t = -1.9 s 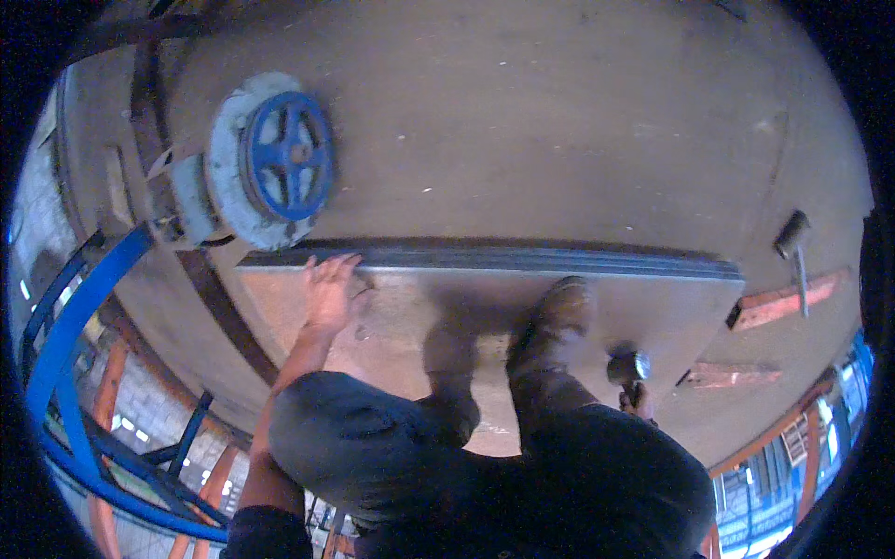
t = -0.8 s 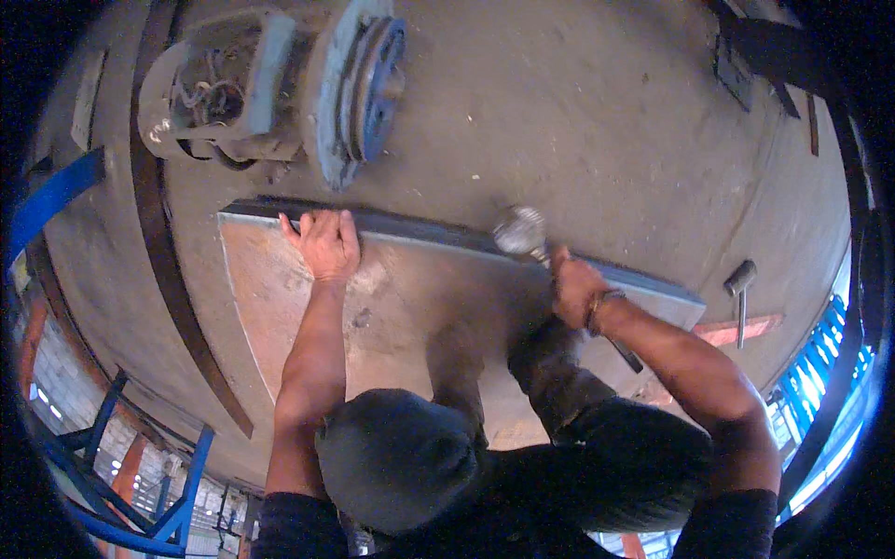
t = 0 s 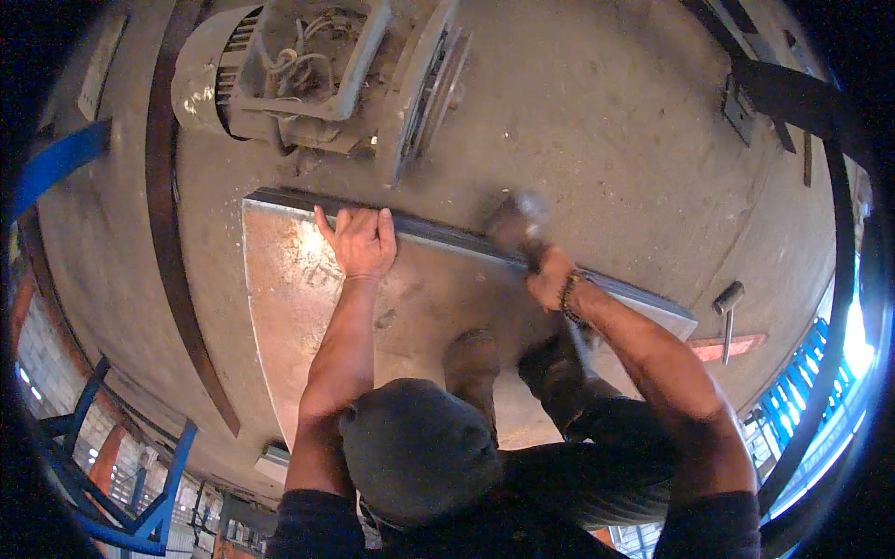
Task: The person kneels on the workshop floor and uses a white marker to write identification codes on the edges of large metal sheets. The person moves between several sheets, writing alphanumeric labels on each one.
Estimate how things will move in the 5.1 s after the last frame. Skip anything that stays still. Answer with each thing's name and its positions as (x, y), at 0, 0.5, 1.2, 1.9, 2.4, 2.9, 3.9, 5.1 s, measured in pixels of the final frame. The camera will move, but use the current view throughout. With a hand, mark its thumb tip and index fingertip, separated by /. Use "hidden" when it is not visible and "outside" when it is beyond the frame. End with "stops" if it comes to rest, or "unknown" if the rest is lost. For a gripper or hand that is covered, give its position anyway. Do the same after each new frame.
short steel sledgehammer: (541, 261) (725, 67) (602, 284) (714, 90) (529, 222) (673, 58) (603, 148) (577, 370)
left hand: (387, 213)/(381, 224) (386, 209)/(379, 221) (327, 198)/(271, 196) (279, 198)/(235, 202) (292, 200)/(249, 198) (294, 194)/(251, 196) (286, 197)/(243, 200) (392, 247)/(383, 226)
right hand: (550, 240)/(550, 214) (705, 48)/(699, 54) (594, 290)/(588, 274) (697, 81)/(697, 90) (518, 237)/(514, 217) (647, 41)/(647, 51) (578, 159)/(589, 146) (627, 377)/(635, 361)

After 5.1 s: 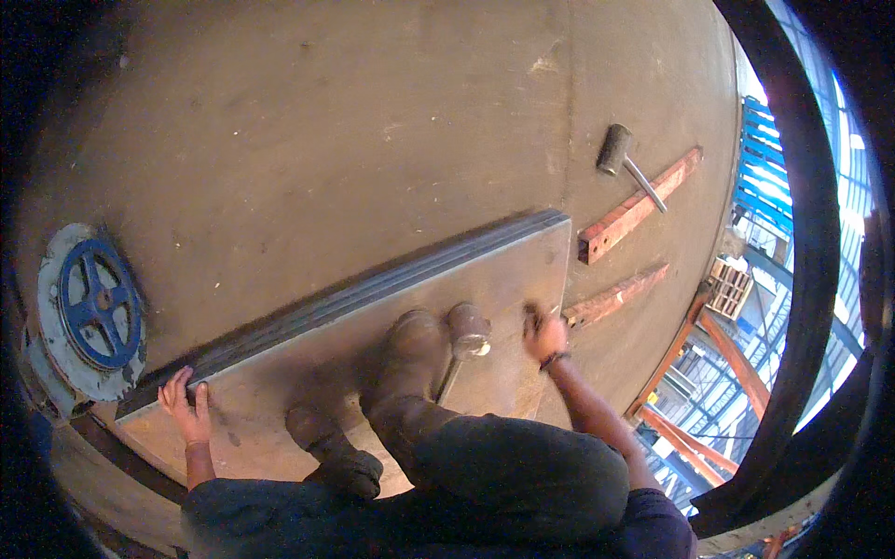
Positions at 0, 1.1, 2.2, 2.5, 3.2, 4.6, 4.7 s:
left hand: (200, 385)/(187, 372) (205, 386)/(187, 373) outside outside unknown
right hand: (526, 329)/(527, 305) (456, 368)/(466, 350) (544, 509)/(539, 499) outside outside outside outside

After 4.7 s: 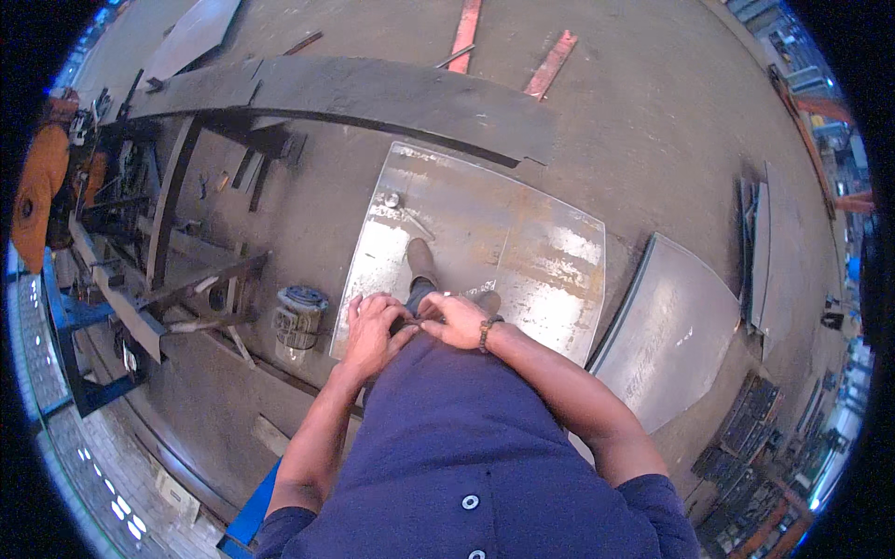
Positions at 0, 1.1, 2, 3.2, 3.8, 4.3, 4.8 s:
white paint marker: hidden hidden hidden hidden hidden (694, 241) (701, 137)
white marker cap: hidden hidden hidden hidden hidden (693, 212) (697, 110)
left hand: (413, 331)/(406, 316) (402, 347)/(392, 325) (376, 309)/(377, 306) (419, 316)/(428, 306) (481, 334)/(493, 324) (695, 227)/(689, 220) (703, 143)/(702, 145)
right hand: (426, 323)/(424, 313) (461, 328)/(441, 325) (549, 324)/(546, 317) (529, 429)/(527, 426) (550, 437)/(550, 433) (691, 284)/(687, 272) (711, 177)/(702, 171)

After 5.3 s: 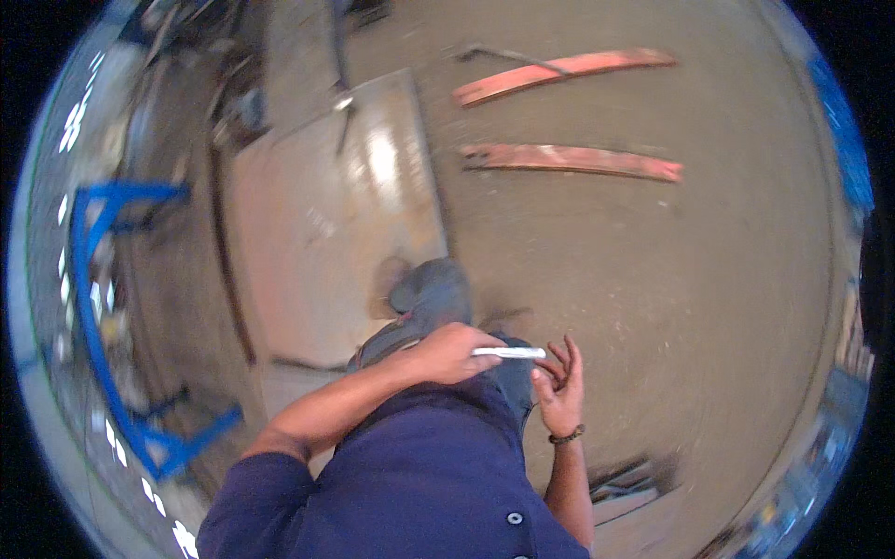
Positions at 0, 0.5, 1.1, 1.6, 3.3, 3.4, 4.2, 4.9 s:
white paint marker: (509, 352) (514, 373) (458, 333) (444, 265) (449, 246) (448, 247) (451, 227) (485, 209)
white marker cap: (482, 352) (496, 354) (450, 326) (431, 257) hidden hidden (391, 261) hidden
left hand: (496, 363)/(504, 349) (507, 366)/(509, 363) (455, 330)/(461, 326) (434, 257)/(439, 255) (430, 238)/(437, 238) (430, 239)/(436, 239) (383, 262)/(384, 258) (438, 213)/(417, 210)
right hand: (532, 374)/(557, 345) (526, 385)/(520, 378) (457, 342)/(455, 346) (441, 265)/(440, 269) (451, 245)/(451, 254) (451, 245)/(450, 255) (453, 233)/(447, 230) (478, 213)/(477, 205)

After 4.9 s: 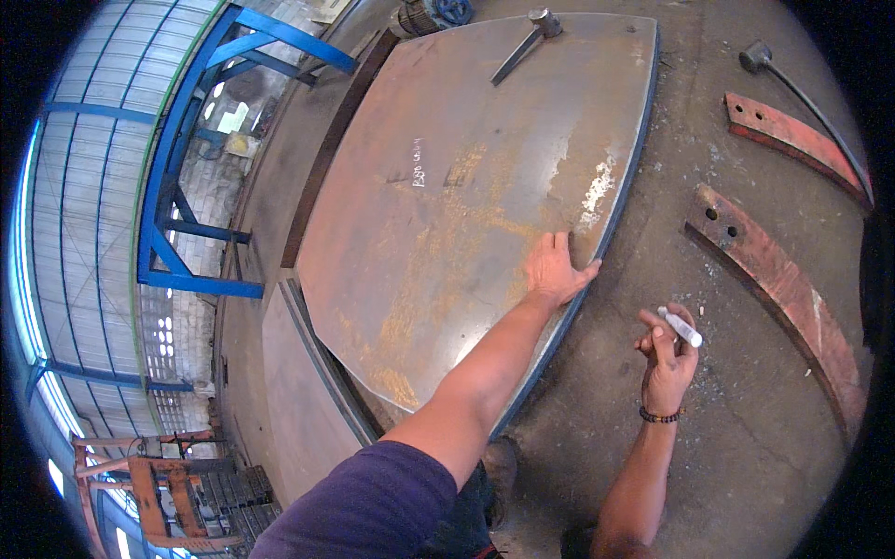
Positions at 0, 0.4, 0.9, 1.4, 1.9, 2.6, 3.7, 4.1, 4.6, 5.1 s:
white paint marker: (681, 327) (686, 382) (659, 421) (670, 417) (573, 438) (515, 442) (533, 412) (537, 407) (537, 404) (608, 467)
left hand: (591, 261)/(560, 229) (593, 261)/(565, 231) (595, 261)/(566, 234) (602, 257)/(570, 225) (589, 227)/(550, 197) (589, 222)/(550, 191) (589, 226)/(551, 197) stops
right hand: (663, 325)/(671, 304) (678, 379)/(674, 364) (653, 411)/(659, 403) (654, 403)/(657, 400) (575, 422)/(573, 424) (515, 425)/(519, 425) (533, 394)/(540, 395) (535, 388)/(542, 389) (536, 384)/(541, 386) (612, 447)/(615, 449)

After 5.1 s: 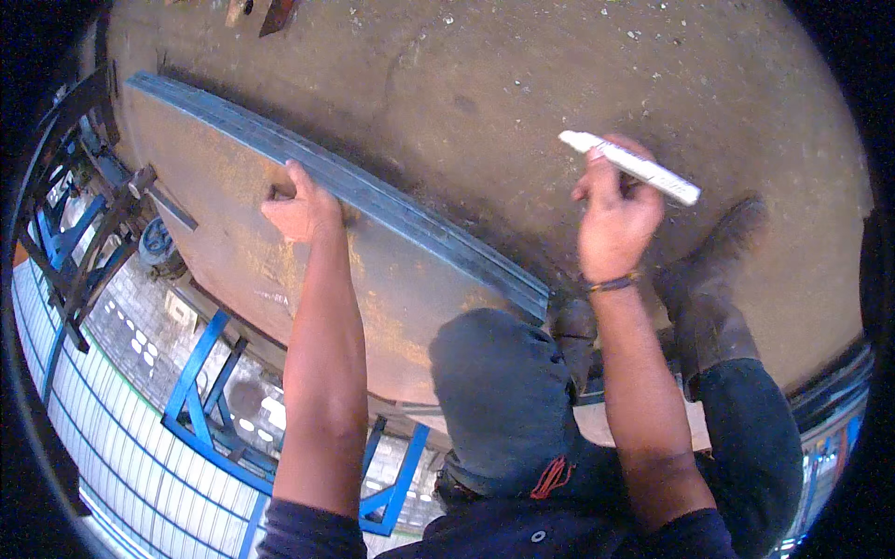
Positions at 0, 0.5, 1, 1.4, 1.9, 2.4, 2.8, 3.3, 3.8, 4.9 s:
white paint marker: (631, 166) (707, 194) (551, 221) (507, 252) (497, 243) (494, 241) (498, 240) (492, 237) (491, 237) (500, 248)
left hand: (294, 160)/(277, 193) (286, 166)/(266, 199) (296, 142)/(289, 138) (306, 132)/(301, 129) (311, 128)/(301, 131) stops
right hand: (594, 153)/(602, 145) (681, 159)/(682, 161) (518, 216)/(528, 214) (473, 247)/(484, 243) (463, 245)/(469, 236) stops

